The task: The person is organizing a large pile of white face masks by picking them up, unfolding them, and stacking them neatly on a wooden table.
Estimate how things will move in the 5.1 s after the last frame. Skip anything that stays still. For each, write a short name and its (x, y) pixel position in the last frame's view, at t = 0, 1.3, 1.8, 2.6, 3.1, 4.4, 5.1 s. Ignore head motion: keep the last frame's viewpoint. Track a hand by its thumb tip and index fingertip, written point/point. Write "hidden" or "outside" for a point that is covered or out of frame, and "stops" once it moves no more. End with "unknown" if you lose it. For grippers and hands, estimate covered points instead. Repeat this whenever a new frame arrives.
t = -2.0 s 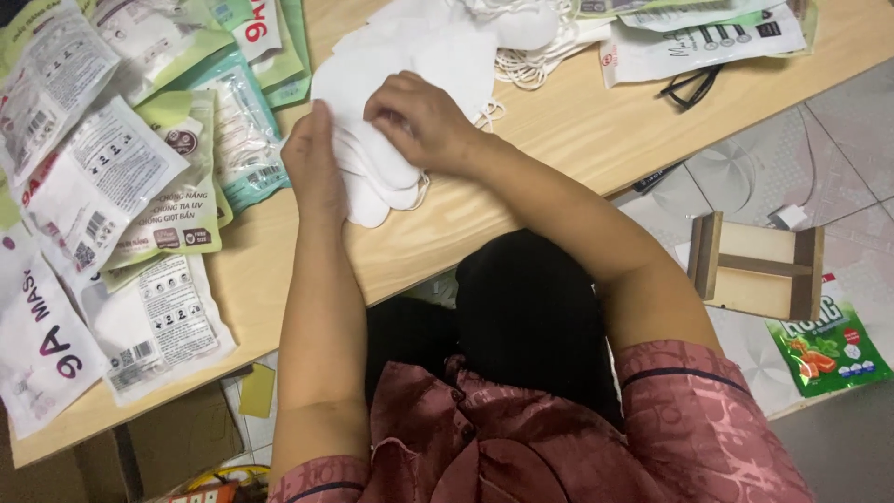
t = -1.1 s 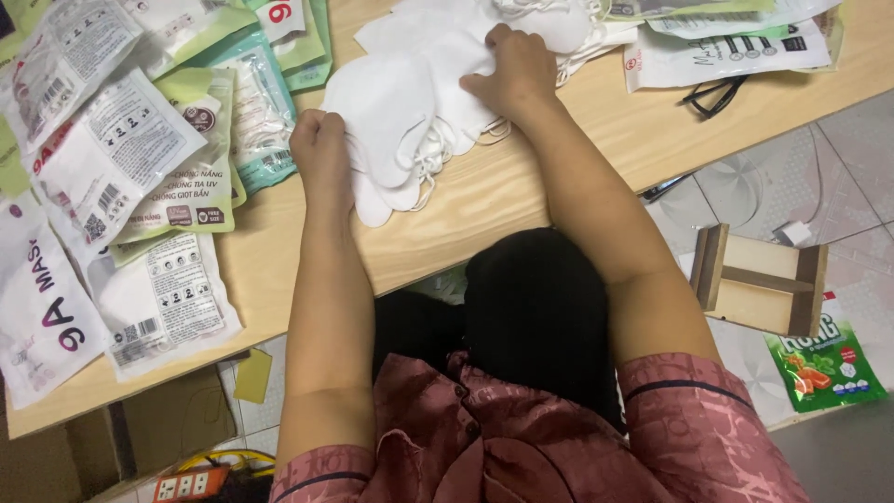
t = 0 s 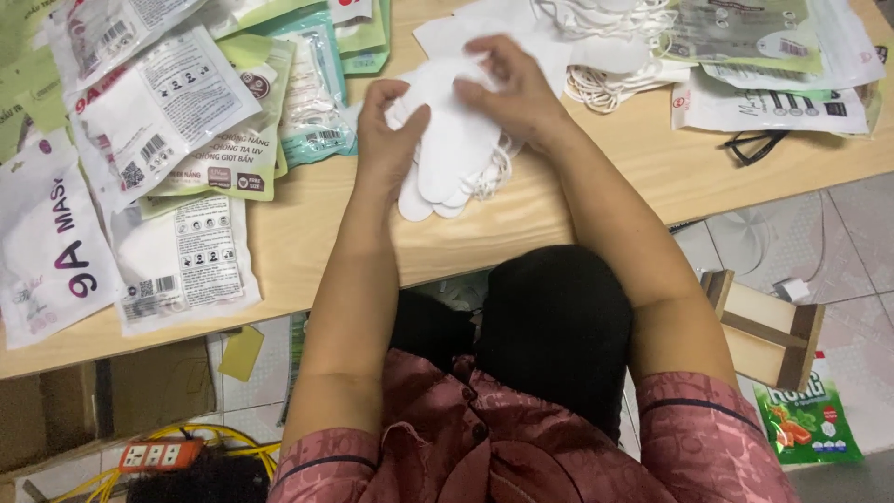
stack of white face masks: (447, 147) (410, 116) (428, 123) (341, 118) (372, 138) (434, 135) (437, 128)
white face mask: hidden (526, 82) (542, 11) (316, 99) hidden hidden hidden
white face mask: hidden hidden hidden (532, 79) (517, 27) (437, 125) hidden
white face mask: hidden hidden hidden hidden hidden (530, 75) (449, 90)
left hand: (421, 115)/(404, 90) (365, 112)/(362, 91) (390, 122)/(394, 105) (273, 103)/(277, 102) (321, 128)/(324, 126) (415, 124)/(406, 96) (415, 92)/(421, 112)
right hand: (468, 90)/(474, 52) (561, 72)/(574, 19) outside (430, 151)/(440, 109) (519, 42)/(512, 32) (522, 129)/(534, 102) (468, 123)/(464, 114)

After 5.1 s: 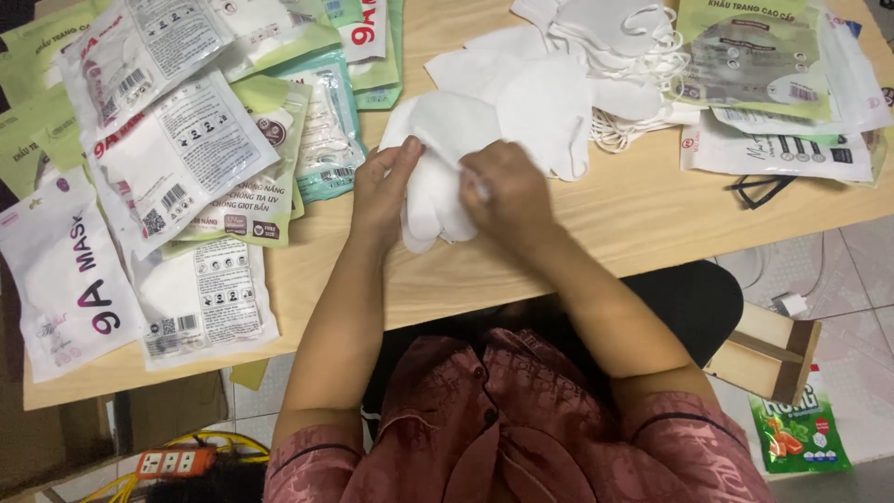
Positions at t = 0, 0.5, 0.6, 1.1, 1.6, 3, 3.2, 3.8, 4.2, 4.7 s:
stack of white face masks: (440, 175) (443, 173) (454, 168) (443, 175) (445, 175) (453, 181) (458, 178) (442, 171) (455, 191) (447, 173)
white face mask: (454, 137) (450, 155) (458, 148) hidden hidden hidden hidden hidden hidden hidden
white face mask: (542, 109) (537, 114) (547, 111) (506, 122) (459, 164) hidden hidden hidden hidden hidden
white face mask: hidden hidden hidden hidden (560, 99) (472, 154) (473, 154) (443, 146) hidden hidden
white face mask: hidden hidden hidden hidden hidden hidden hidden (564, 112) (493, 110) (444, 155)
left hand: (418, 141)/(423, 155) (416, 155)/(409, 162) (421, 156)/(415, 155) (393, 144)/(408, 150) (416, 163)/(395, 115) (411, 151)/(412, 162) (427, 153)/(414, 160) (409, 152)/(401, 129) (387, 133)/(426, 142) (416, 167)/(405, 127)
right hand: (473, 170)/(468, 160) (523, 156)/(527, 136) (513, 156)/(520, 124) (547, 95)/(551, 89) (518, 134)/(528, 101) (526, 185)/(523, 144) (530, 171)/(521, 143) (524, 183)/(524, 142) (498, 168)/(498, 157) (561, 177)/(563, 142)

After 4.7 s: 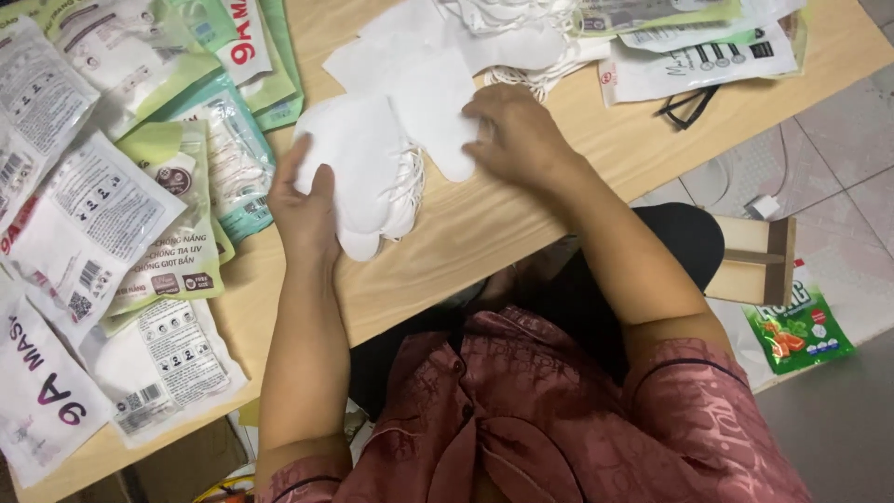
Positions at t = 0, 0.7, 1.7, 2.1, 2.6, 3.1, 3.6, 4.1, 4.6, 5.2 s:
stack of white face masks: (360, 175) (353, 173) (369, 177) (372, 176) (363, 178) (317, 160) (311, 141) (343, 154) (353, 163) (277, 119)
white face mask: (436, 109) (426, 68) (368, 134) (368, 142) (363, 153) hidden hidden hidden hidden hidden
white face mask: hidden hidden hidden hidden hidden hidden hidden (455, 65) (358, 106) hidden
left hand: (326, 176)/(302, 139) (313, 167)/(304, 147) (289, 150)/(335, 142) (310, 155)/(331, 159) (326, 156)/(287, 133) (269, 161)/(236, 126) (279, 161)/(267, 146) (307, 166)/(297, 131) (303, 131)/(317, 129) (228, 125)/(241, 98)
right hand: (472, 151)/(466, 114) (479, 102)/(475, 92) (425, 182)/(410, 170) (457, 152)/(449, 145) (394, 198)/(388, 187) (374, 164)/(401, 91) (428, 111)/(441, 41) (482, 31)/(485, 24) (406, 81)/(406, 67) (372, 198)/(372, 145)

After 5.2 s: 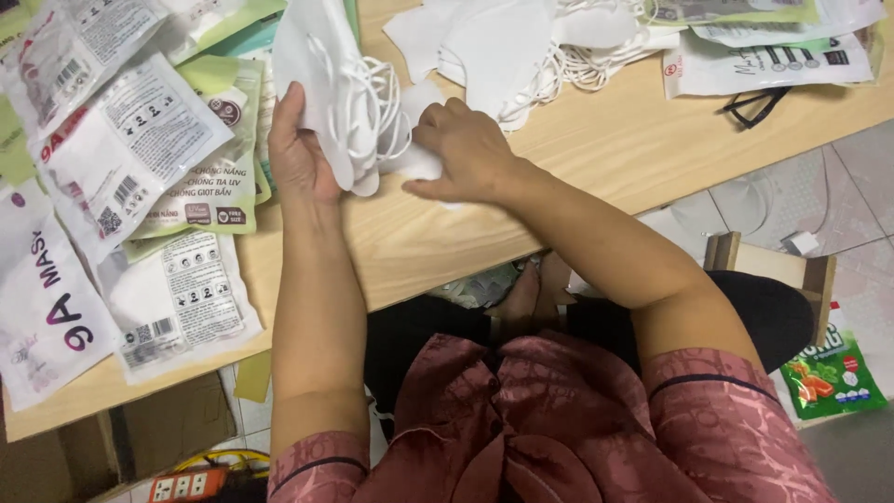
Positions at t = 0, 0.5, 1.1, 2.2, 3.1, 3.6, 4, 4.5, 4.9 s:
stack of white face masks: (339, 95) (340, 101) (371, 109) (399, 134) (392, 131) (396, 133) (390, 134) (389, 122) (389, 119)
white face mask: (496, 49) (457, 63) (376, 100) hidden hidden hidden hidden hidden hidden
white face mask: hidden hidden (491, 33) (482, 55) (393, 114) (397, 116) hidden hidden hidden
white face mask: hidden hidden hidden hidden (478, 40) (480, 35) (389, 99) (387, 96) (385, 88)
left hand: (296, 93)/(310, 72) (314, 106)/(276, 69) (343, 113)/(306, 69) (368, 127)/(375, 109) (363, 128)/(329, 66) (365, 123)/(374, 110) (363, 105)/(361, 104) (356, 122)/(342, 76) (360, 116)/(368, 98)
right hand: (413, 182)/(421, 134) (459, 71)/(460, 57) (453, 92)/(467, 57) (500, 54)/(493, 45) (478, 100)/(488, 69) (488, 60)/(486, 58) (412, 119)/(408, 124) (485, 83)/(489, 80) (491, 85)/(486, 70)

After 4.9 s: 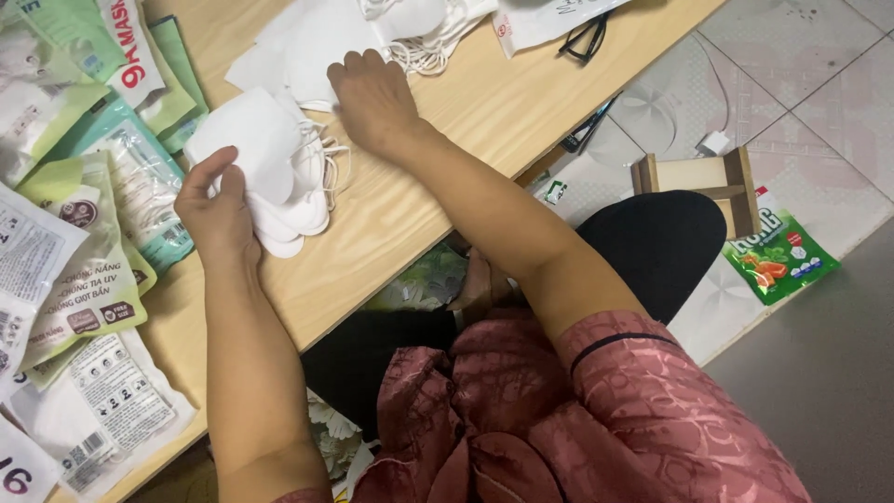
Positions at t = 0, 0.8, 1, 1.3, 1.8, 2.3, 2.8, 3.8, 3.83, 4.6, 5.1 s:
stack of white face masks: (265, 168) (267, 171) (269, 173) (268, 172) (273, 178) (246, 169) (247, 172) (262, 176) stops
white face mask: (328, 49) (324, 59) (322, 59) (292, 75) (243, 134) (228, 141) (225, 147) hidden hidden hidden hidden
white face mask: hidden hidden hidden hidden hidden (313, 61) (271, 75) (255, 153) (255, 152) hidden hidden
white face mask: hidden hidden hidden hidden hidden hidden hidden (316, 66) (314, 63) (248, 141) (253, 143)
left hand: (234, 175)/(234, 155) (237, 176)/(238, 161) (235, 178)/(238, 162) (235, 176)/(238, 162) (223, 164)/(228, 157) (201, 171)/(188, 164) (209, 179)/(152, 149) (225, 178)/(222, 158) (226, 180)/(223, 159) (230, 185)/(167, 143) (230, 184)/(226, 159)
right hand: (357, 101)/(346, 88) (342, 92)/(341, 90) (346, 84)/(343, 85) (311, 64)/(306, 60) (280, 121)/(276, 120) (333, 125)/(321, 102) (300, 63)/(288, 48) (339, 105)/(338, 96) (339, 98)/(337, 94) (323, 108)/(317, 90) (316, 62)/(316, 57)

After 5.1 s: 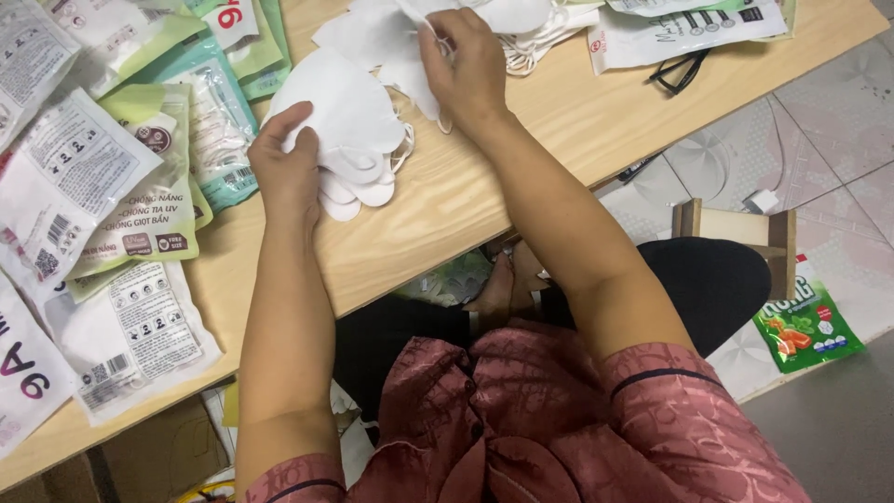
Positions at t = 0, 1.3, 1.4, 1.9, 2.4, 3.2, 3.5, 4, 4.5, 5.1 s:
stack of white face masks: (341, 133) (347, 138) (350, 144) (336, 126) (334, 126) (336, 130) (343, 128) (345, 128) (335, 120) (278, 109)
white face mask: (419, 25) (343, 110) hidden hidden hidden hidden hidden hidden hidden hidden
white face mask: hidden (377, 30) (348, 61) (317, 88) (320, 90) hidden hidden hidden hidden hidden
white face mask: hidden hidden hidden (389, 28) (374, 24) (324, 105) (333, 107) (336, 107) hidden hidden
white face mask: hidden hidden hidden hidden hidden (394, 17) (395, 17) (381, 6) (324, 64) (229, 49)
left hand: (308, 138)/(310, 113) (308, 118)/(317, 113) (293, 106)/(319, 115) (294, 134)/(265, 95) (292, 135)/(291, 111) (284, 125)/(284, 116) (298, 117)/(297, 118) (286, 114)/(303, 110) (278, 115)/(271, 99) (211, 123)/(222, 123)
right hand: (422, 38)/(422, 33) (388, 67)/(385, 65) (361, 105)/(360, 104) (390, 85)/(386, 51) (408, 33)/(403, 30) (361, 70)/(361, 69) (395, 57)/(402, 30) (393, 29)/(390, 18) (382, 74)/(376, 67) (339, 144)/(348, 62)

